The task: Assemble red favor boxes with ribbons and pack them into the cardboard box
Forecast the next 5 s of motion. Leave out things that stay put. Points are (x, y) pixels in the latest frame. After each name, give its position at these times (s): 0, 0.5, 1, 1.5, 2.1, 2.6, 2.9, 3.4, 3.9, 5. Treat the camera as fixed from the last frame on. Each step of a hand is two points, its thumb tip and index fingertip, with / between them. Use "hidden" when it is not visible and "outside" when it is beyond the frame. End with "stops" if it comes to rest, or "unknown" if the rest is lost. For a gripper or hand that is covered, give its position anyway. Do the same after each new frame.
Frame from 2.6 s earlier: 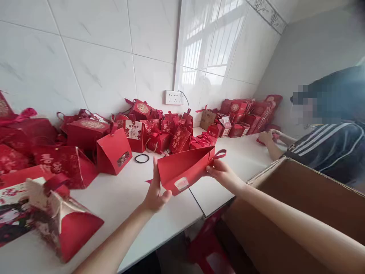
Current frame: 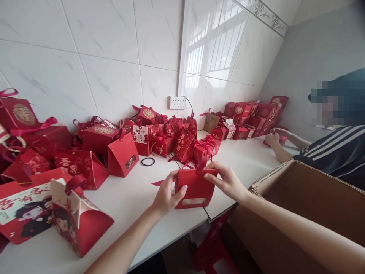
red triangular favor box with window label: (194, 188) (190, 172) (195, 179) (191, 175) (190, 173) (190, 172) (190, 171) (189, 172) (190, 164) (194, 167)
left hand: (186, 186)/(184, 173) (184, 187)/(176, 166) (183, 188)/(171, 162) (186, 190)/(175, 164) (186, 190)/(179, 179) (186, 190)/(179, 184) (186, 190)/(180, 181) (185, 189)/(180, 177) (170, 172)/(179, 170) (173, 175)/(181, 172)
right hand: (204, 173)/(204, 175) (215, 162)/(214, 163) (218, 166)/(212, 157) (217, 164)/(213, 162) (216, 161)/(212, 161) (216, 161)/(213, 162) (216, 162)/(212, 162) (216, 161)/(213, 163) (213, 159)/(207, 167) (212, 161)/(210, 171)

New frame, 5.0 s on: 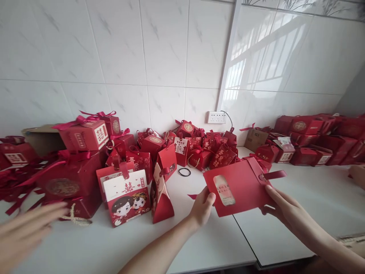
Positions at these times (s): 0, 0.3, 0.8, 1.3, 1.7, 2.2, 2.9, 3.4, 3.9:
red triangular favor box with window label: (238, 186) (238, 186) (237, 188) (239, 198) (237, 194) (235, 188) (234, 187) (236, 198) (236, 198)
left hand: (215, 189)/(222, 188) (215, 190)/(222, 187) (225, 211)/(216, 180) (227, 222)/(216, 180) (225, 217)/(218, 185) (222, 203)/(211, 174) (216, 185)/(217, 174) (214, 204)/(212, 177) (214, 205)/(212, 176)
right hand: (263, 184)/(259, 195) (264, 185)/(258, 195) (268, 186)/(259, 184) (269, 190)/(265, 183) (272, 186)/(266, 186) (267, 181)/(260, 190) (261, 186)/(262, 195) (265, 191)/(258, 189) (266, 193)/(260, 191)

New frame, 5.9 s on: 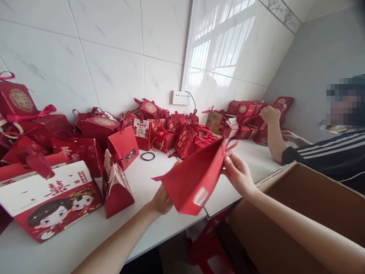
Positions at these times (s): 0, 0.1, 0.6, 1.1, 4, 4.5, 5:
red triangular favor box with window label: (195, 177) (197, 175) (201, 176) (275, 195) (282, 222) (303, 233) (295, 225)
right hand: (224, 157)/(221, 160) (221, 155)/(219, 163) (225, 169)/(222, 169) (324, 227)/(320, 229) (294, 236)/(298, 244) (321, 226)/(321, 229) (310, 231)/(310, 229)

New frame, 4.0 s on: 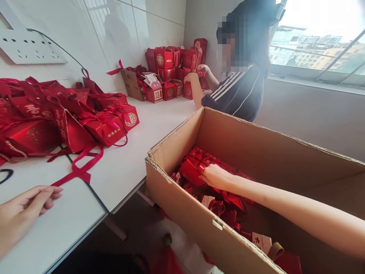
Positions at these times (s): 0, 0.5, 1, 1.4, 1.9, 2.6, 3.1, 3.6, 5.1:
red triangular favor box with window label: (196, 169) (207, 170) (206, 164) (208, 136) (161, 199) (82, 230) (99, 260) outside (117, 235)
right hand: (202, 176)/(206, 178) (215, 159)/(217, 160) (213, 164)/(214, 162) (226, 139)/(222, 141) (191, 169)/(176, 177) (152, 189)/(152, 168) (146, 201)/(144, 166) (150, 197)/(146, 172) (165, 188)/(163, 170)

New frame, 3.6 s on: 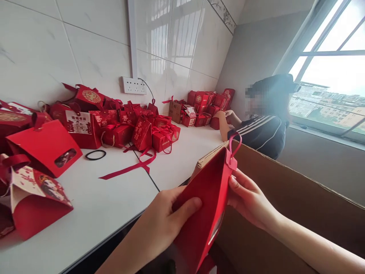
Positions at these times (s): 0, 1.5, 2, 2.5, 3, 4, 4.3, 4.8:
red triangular favor box with window label: (204, 211) (214, 186) (218, 191) (211, 186) (207, 167) (248, 162) (236, 186) (219, 193)
left hand: (204, 200)/(203, 208) (208, 217)/(184, 169) (204, 224)/(188, 174) (208, 215)/(184, 174) (196, 179)/(208, 173) (214, 190)/(213, 175) stops
right hand: (229, 174)/(219, 165) (234, 173)/(229, 165) (234, 174)/(223, 164) (238, 171)/(226, 164) (239, 180)/(218, 163) (253, 175)/(267, 159) (244, 198)/(252, 181) (225, 205)/(227, 187)

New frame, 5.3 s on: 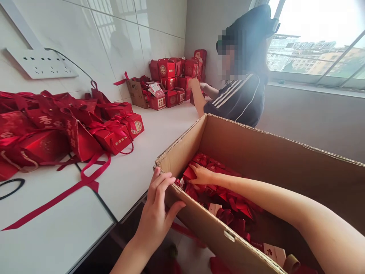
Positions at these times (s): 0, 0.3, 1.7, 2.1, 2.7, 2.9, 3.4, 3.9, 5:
left hand: (178, 198)/(174, 179) (179, 197)/(175, 178) (49, 250)/(67, 241) (63, 245)/(77, 234) (54, 251)/(69, 238) (61, 251)/(74, 238) unknown

